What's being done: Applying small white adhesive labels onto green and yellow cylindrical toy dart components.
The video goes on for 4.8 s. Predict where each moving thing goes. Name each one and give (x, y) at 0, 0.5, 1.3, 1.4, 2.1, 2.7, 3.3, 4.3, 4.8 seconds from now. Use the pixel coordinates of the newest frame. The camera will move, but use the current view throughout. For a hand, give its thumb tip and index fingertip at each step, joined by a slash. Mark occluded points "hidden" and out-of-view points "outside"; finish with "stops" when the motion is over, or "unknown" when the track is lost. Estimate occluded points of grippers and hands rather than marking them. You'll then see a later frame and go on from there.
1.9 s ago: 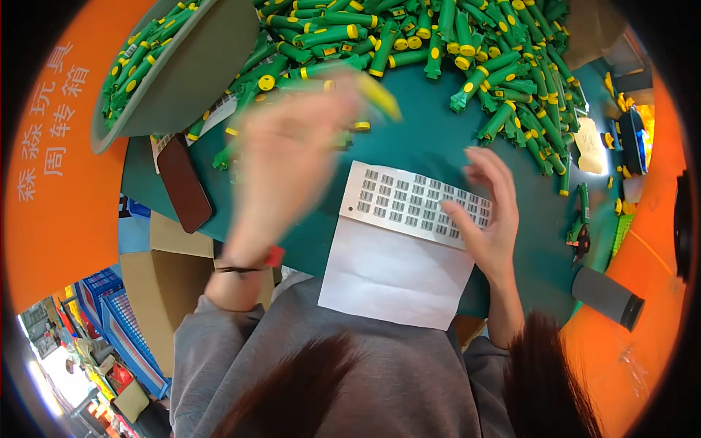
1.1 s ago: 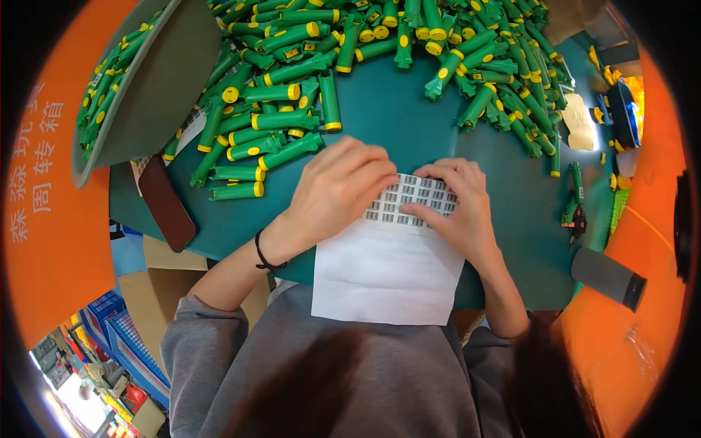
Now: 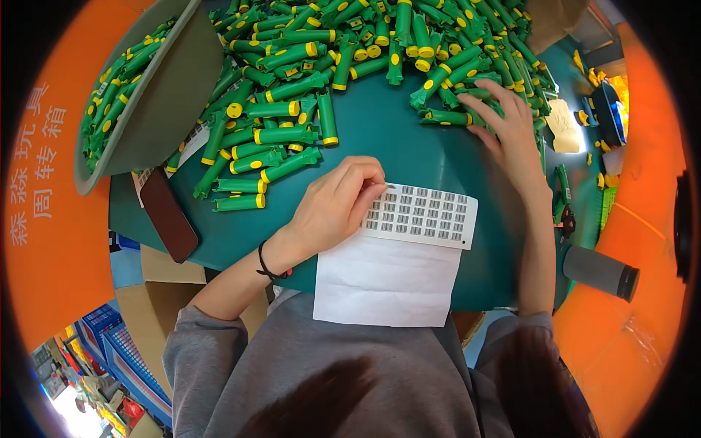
barcode label sheet: (414, 215) (406, 233) (406, 233) (406, 233) (406, 233) (398, 216) (400, 218) (401, 216) (409, 244)
green and yellow dart: (447, 117) (419, 185) (409, 213) (409, 213) (405, 214) (306, 101) hidden hidden hidden
small white barcode label: (389, 187) (406, 193) (427, 214) (426, 214) (422, 218) hidden hidden hidden hidden
left hand: (380, 191)/(374, 179) (386, 196)/(383, 186) (405, 216)/(404, 206) (405, 216)/(403, 206) (411, 209)/(411, 188) (281, 118)/(288, 110) (387, 204)/(398, 192) (395, 200)/(394, 189) (387, 191)/(387, 178)
right hand: (478, 126)/(466, 98) (429, 199)/(431, 172) (418, 231)/(426, 196) (418, 231)/(426, 196) (417, 234)/(424, 198) (431, 213)/(442, 177) (427, 198)/(428, 192) (427, 196)/(427, 190) (527, 169)/(533, 140)

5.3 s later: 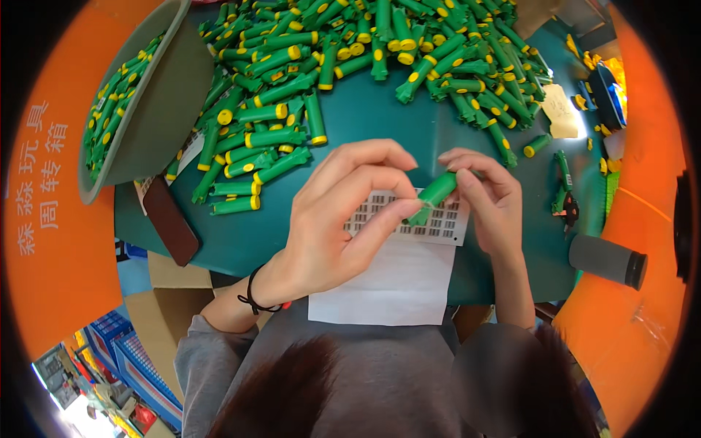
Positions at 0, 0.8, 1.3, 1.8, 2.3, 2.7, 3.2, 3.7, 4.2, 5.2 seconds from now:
barcode label sheet: (403, 219) (403, 219) (403, 219) (403, 219) (379, 230) (395, 229) (401, 209) (394, 205) stops
green and yellow dart: (434, 196) (398, 208) (397, 204) (394, 206) (82, 106) hidden hidden hidden hidden hidden
green and yellow dart: (501, 142) (501, 142) (501, 142) (501, 142) (501, 142) (501, 142) (501, 142) (497, 135) (418, 182) (416, 196)
small white barcode label: hidden hidden hidden hidden hidden hidden (402, 184) (397, 176) (423, 184) (431, 197)
left hand: (401, 203)/(401, 190) (395, 211)/(391, 202) (400, 205)/(395, 194) (413, 203)/(404, 209) (85, 89)/(87, 82) (389, 215)/(400, 200) (391, 186)/(391, 179) (385, 175)/(383, 169) (401, 184)/(400, 175) (411, 196)/(410, 184)
right hand: (460, 176)/(451, 164) (418, 226)/(422, 189) (418, 222)/(422, 188) (416, 221)/(426, 180) (421, 222)/(424, 199) (423, 207)/(418, 199) (416, 186)/(412, 180) (497, 151)/(508, 132) (427, 200)/(430, 165) (423, 213)/(429, 180)

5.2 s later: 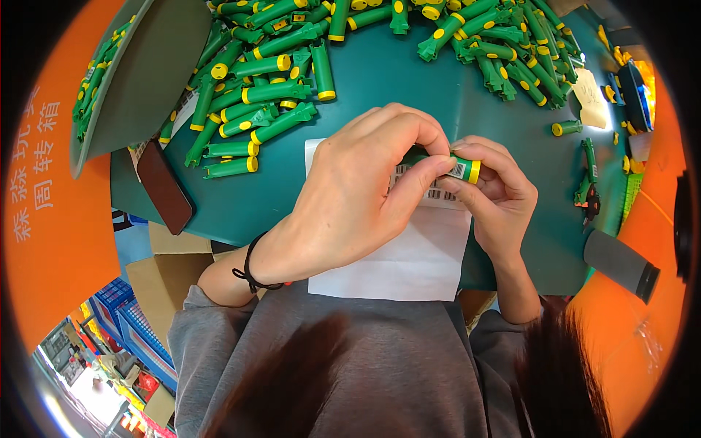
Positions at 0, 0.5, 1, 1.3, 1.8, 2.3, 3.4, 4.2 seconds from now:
barcode label sheet: (425, 193) (425, 193) (396, 173) (408, 178) (416, 172) (410, 174) stops
white paper sheet: (389, 250) (389, 250) (389, 250) (376, 248) (380, 243) (373, 242) stops
green and yellow dart: (566, 128) (566, 128) (566, 128) (566, 128) (566, 128) (562, 129) (423, 162) (422, 165)
small white barcode label: hidden hidden hidden hidden (442, 149) (417, 141) (449, 167) hidden
right hand: (444, 186)/(455, 149) (441, 188)/(456, 144) (459, 171)/(470, 145) (455, 161)/(454, 157) (461, 158)/(454, 150) (556, 140)/(559, 123) (447, 188)/(455, 146) (447, 190)/(453, 150)

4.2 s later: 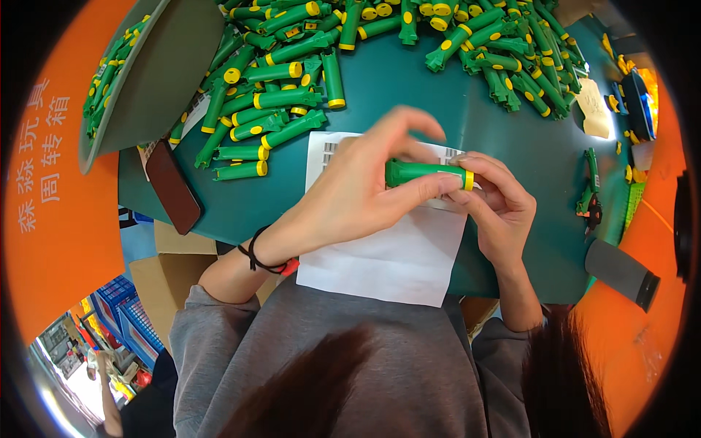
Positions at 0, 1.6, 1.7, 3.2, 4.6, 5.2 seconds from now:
barcode label sheet: (386, 164) (392, 175) (392, 175) (381, 184) stops
green and yellow dart: hidden hidden hidden (464, 123) (435, 169) (428, 171)
small white barcode label: hidden hidden hidden (413, 76) (460, 174) (454, 174)
left hand: (440, 177)/(440, 160) (433, 168)/(437, 144) (433, 168)/(437, 145) (425, 146)/(402, 74) (444, 174)/(441, 161) (436, 175)/(434, 159)
right hand: (451, 199)/(458, 160) (462, 166)/(472, 133) (461, 166)/(471, 134) (485, 142)/(490, 112) (454, 194)/(476, 152) (450, 193)/(470, 152)

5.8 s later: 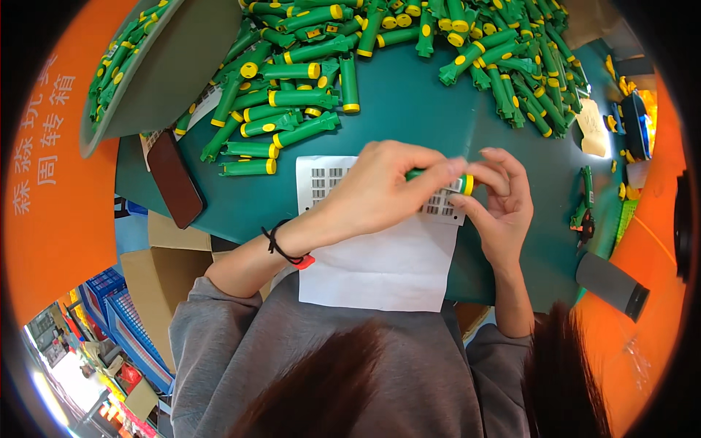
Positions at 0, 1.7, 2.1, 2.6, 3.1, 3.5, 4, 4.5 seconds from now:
green and yellow dart: (499, 92) (497, 90) (466, 148) (461, 169) (466, 201) (467, 194) (463, 204) (461, 174)
small white barcode label: hidden (439, 146) (436, 128) (454, 159) (461, 173) (461, 176) (465, 186) (464, 164)
left hand: (452, 167)/(441, 177) (419, 151)/(435, 136) (420, 149)/(432, 122) (434, 160)/(439, 148) (441, 170)/(449, 161) (442, 178)/(453, 167) (441, 177)/(445, 168) (446, 165)/(444, 155)
right hand: (453, 200)/(482, 154) (487, 96)/(497, 83) (474, 159)/(468, 139) (470, 179)/(465, 153) (466, 186)/(467, 177) (468, 183)/(469, 171) (468, 190)/(468, 180) (464, 195)/(472, 163)

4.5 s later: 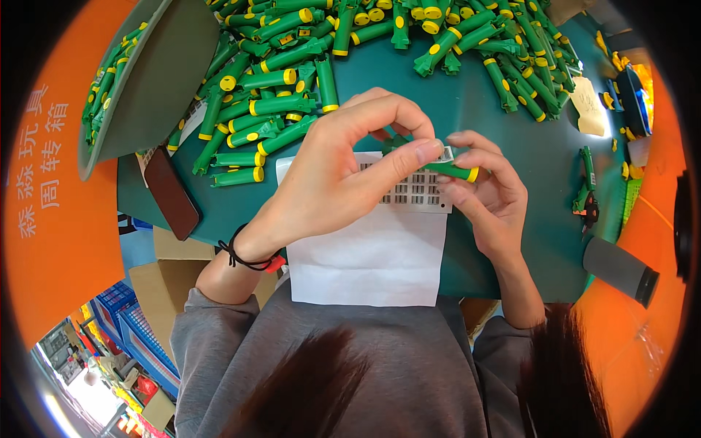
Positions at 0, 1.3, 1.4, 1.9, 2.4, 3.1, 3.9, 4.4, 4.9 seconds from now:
barcode label sheet: (381, 188) (381, 188) (381, 188) (381, 188) (381, 188) (355, 189) (379, 200) (373, 196) (375, 208)
white paper sheet: (366, 254) (366, 254) (366, 254) (366, 254) (366, 254) (366, 254) (384, 253) (378, 251) (373, 259)
green and yellow dart: (440, 165) (437, 171) (436, 171) (436, 170) (431, 169) (57, 90) hidden hidden hidden
small white barcode label: (444, 154) (457, 175) (457, 175) (454, 173) (454, 178) hidden hidden hidden hidden
left hand: (424, 157)/(422, 147) (438, 173)/(434, 162) (437, 172)/(434, 161) (434, 171)/(430, 159) (451, 163)/(445, 171) (51, 95)/(56, 86) (324, 186)/(325, 156) (323, 184)/(326, 160) (333, 179)/(330, 162)
right hand: (451, 187)/(456, 153) (446, 195)/(457, 156) (447, 194)/(458, 156) (446, 194)/(455, 155) (449, 191)/(467, 137) (449, 177)/(462, 141) (461, 189)/(465, 150) (450, 183)/(449, 163) (442, 165)/(449, 153)

